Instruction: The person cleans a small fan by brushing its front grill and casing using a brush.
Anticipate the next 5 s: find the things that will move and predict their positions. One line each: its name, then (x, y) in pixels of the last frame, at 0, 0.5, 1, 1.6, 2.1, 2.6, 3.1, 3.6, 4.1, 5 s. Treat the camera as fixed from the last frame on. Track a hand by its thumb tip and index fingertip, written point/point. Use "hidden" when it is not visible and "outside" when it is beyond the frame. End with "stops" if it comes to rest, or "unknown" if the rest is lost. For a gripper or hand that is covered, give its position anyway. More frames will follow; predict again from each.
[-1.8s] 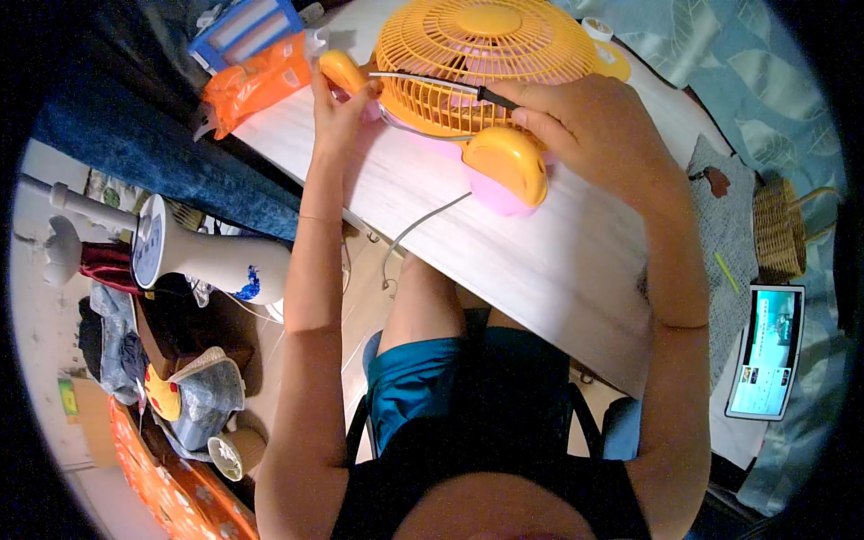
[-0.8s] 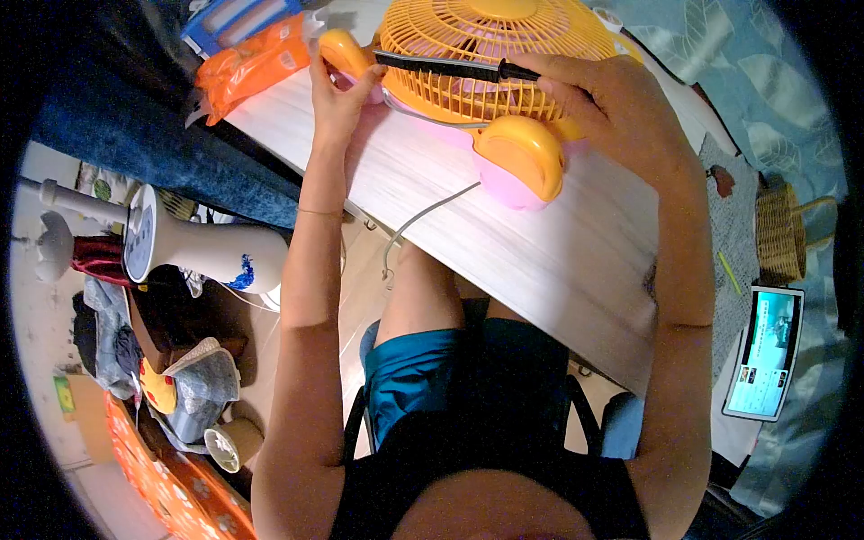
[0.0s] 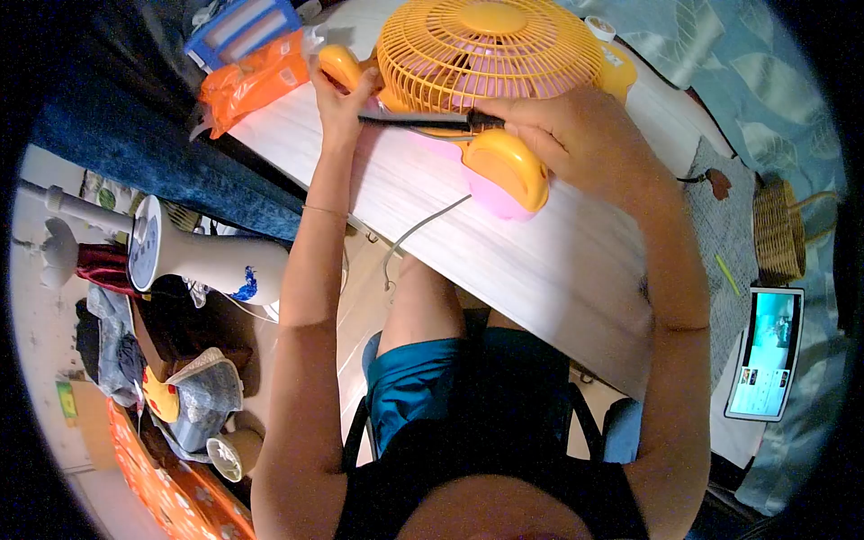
narrow black cleaning brush: (467, 120) (515, 49) (485, 72) (475, 94) (495, 57) (514, 48) (473, 83) (508, 39) (519, 40) (490, 74)
left hand: (371, 71)/(335, 56) (373, 70)/(337, 57) (372, 72)/(335, 57) (371, 72)/(333, 57) (371, 73)/(326, 56) (370, 72)/(329, 57) (370, 67)/(344, 52) (372, 48)/(356, 35) stops
right hand: (514, 119)/(497, 94) (549, 92)/(535, 44) (533, 91)/(512, 57) (525, 110)/(509, 80) (542, 81)/(530, 57) (549, 73)/(533, 51) (521, 96)/(499, 68) (547, 69)/(524, 38) (558, 67)/(533, 40) (535, 86)/(508, 52)

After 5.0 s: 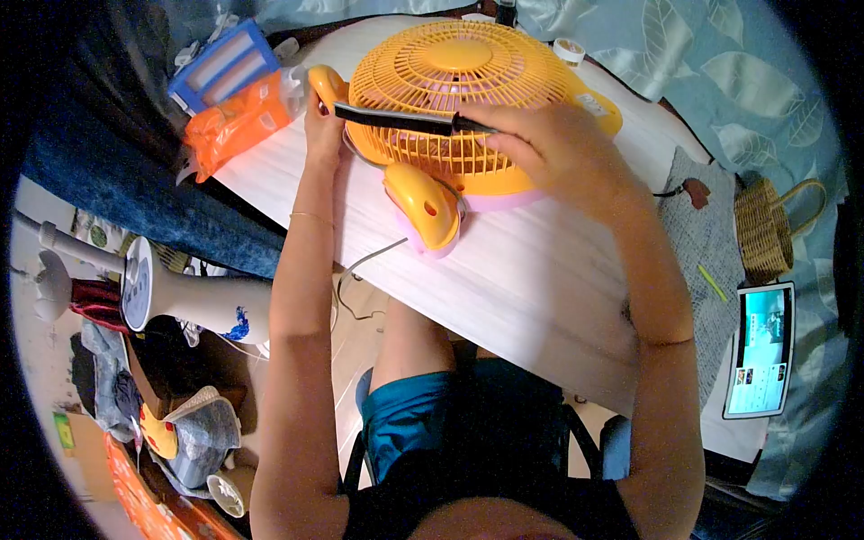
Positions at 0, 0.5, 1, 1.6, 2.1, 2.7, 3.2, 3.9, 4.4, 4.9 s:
narrow black cleaning brush: (451, 121) (462, 97) (472, 94) (431, 149) (430, 152) (424, 160) (479, 81) (482, 89) (443, 135) (477, 91)
left hand: (349, 97)/(334, 78) (346, 101)/(338, 84) (341, 99)/(331, 85) (340, 105)/(332, 81) (341, 97)/(338, 82) (341, 98)/(336, 82) (331, 88)/(326, 82) (361, 175)/(324, 142) (357, 189)/(333, 157) (357, 191)/(335, 158)
right hand: (495, 130)/(468, 96) (501, 119)/(482, 85) (511, 115)/(492, 88) (477, 172)/(453, 139) (477, 177)/(450, 138) (468, 181)/(450, 149) (516, 108)/(495, 75) (515, 111)/(492, 80) (497, 142)/(466, 111) (508, 117)/(484, 86)

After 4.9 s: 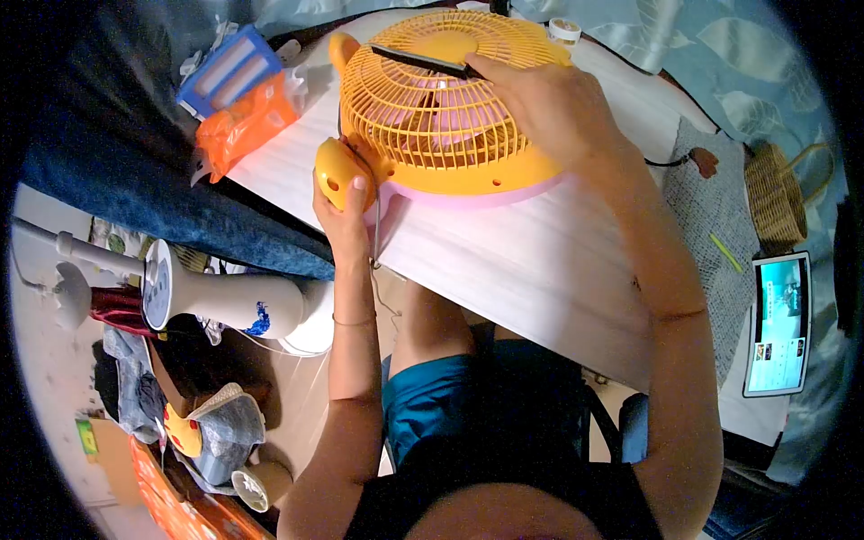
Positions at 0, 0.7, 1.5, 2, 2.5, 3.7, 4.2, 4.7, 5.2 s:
narrow black cleaning brush: (464, 69) (424, 111) (418, 128) (426, 159) (422, 149) (415, 142) (422, 163) (412, 138) (409, 161)
right hand: (497, 91)/(471, 63) (466, 129)/(438, 98) (465, 144)/(435, 114) (473, 171)/(439, 143) (463, 167)/(430, 140) (463, 158)/(431, 123) (461, 173)/(429, 139) (454, 172)/(427, 133) (453, 192)/(430, 152)

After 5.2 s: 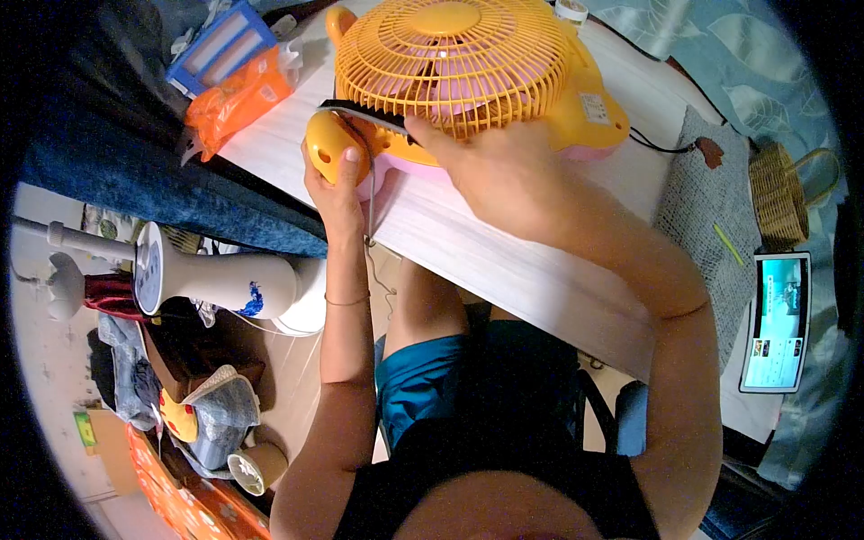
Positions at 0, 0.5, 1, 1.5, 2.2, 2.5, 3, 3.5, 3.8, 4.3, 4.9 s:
narrow black cleaning brush: (408, 132) (404, 134) (406, 136) (404, 118) (393, 144) (397, 144) (401, 145) (401, 145) (400, 143) (405, 124) (414, 121)
right hand: (454, 166)/(430, 124) (455, 172)/(428, 126) (454, 175)/(430, 128) (454, 173)/(429, 121) (440, 184)/(408, 138) (441, 178)/(409, 136) (445, 180)/(413, 138) (441, 180)/(413, 141) (446, 178)/(416, 137) (456, 170)/(434, 127) (452, 141)/(425, 103)

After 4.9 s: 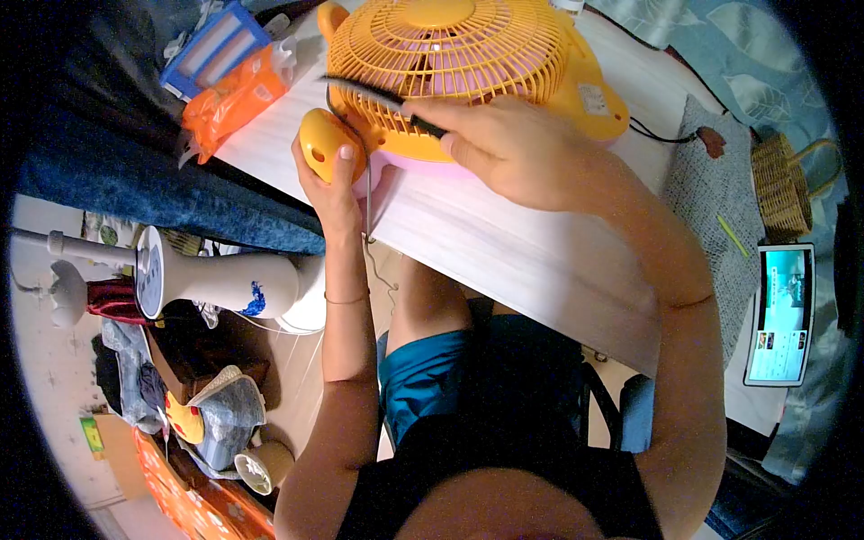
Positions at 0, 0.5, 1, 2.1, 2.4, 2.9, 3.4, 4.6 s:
narrow black cleaning brush: (408, 116) (418, 106) (441, 65) (468, 40) (465, 45) (441, 73) (455, 52) (404, 139)
left hand: (346, 140)/(319, 121) (347, 141)/(323, 121) (344, 141)/(326, 123) (324, 104)/(307, 97) (321, 102)/(305, 94) (329, 108)/(306, 93) stops
right hand: (447, 135)/(418, 97) (450, 113)/(415, 77) (477, 75)/(441, 67) (496, 49)/(464, 37) (497, 48)/(465, 29) (477, 81)/(454, 56) (483, 63)/(463, 40) (452, 171)/(418, 131)

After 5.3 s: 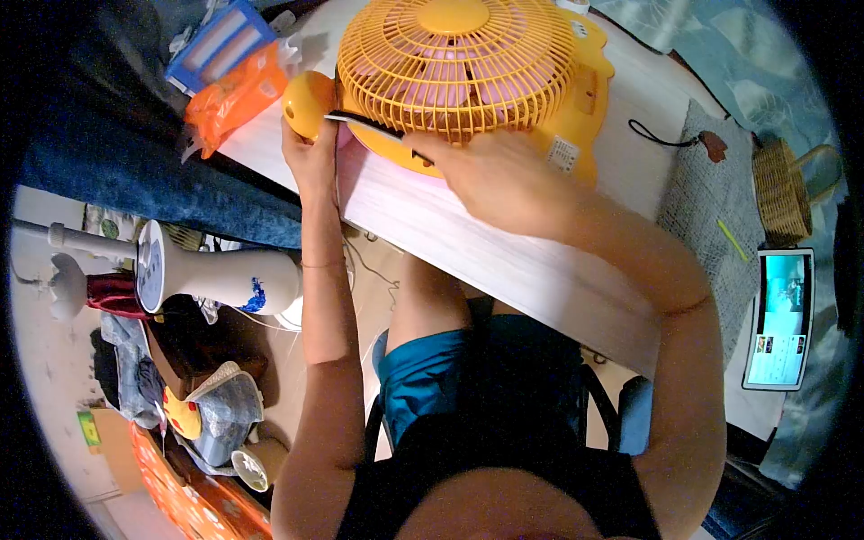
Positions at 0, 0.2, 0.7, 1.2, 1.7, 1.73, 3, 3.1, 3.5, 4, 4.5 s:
narrow black cleaning brush: (405, 139) (404, 142) (407, 108) (433, 87) (454, 72) (452, 75) (459, 72) (470, 49) (461, 59) (418, 122) (410, 144)
left hand: (331, 109)/(310, 91) (331, 110)/(310, 92) (333, 110)/(311, 93) (331, 110)/(308, 93) (329, 102)/(312, 83) (327, 100)/(311, 82) (349, 118)/(344, 100) stops
right hand: (455, 167)/(421, 131) (452, 169)/(413, 135) (453, 148)/(419, 113) (475, 107)/(441, 79) (485, 97)/(460, 59) (486, 97)/(460, 59) (501, 85)/(480, 56) (505, 77)/(484, 48) (490, 83)/(473, 48) (464, 146)/(456, 117) (458, 170)/(422, 133)

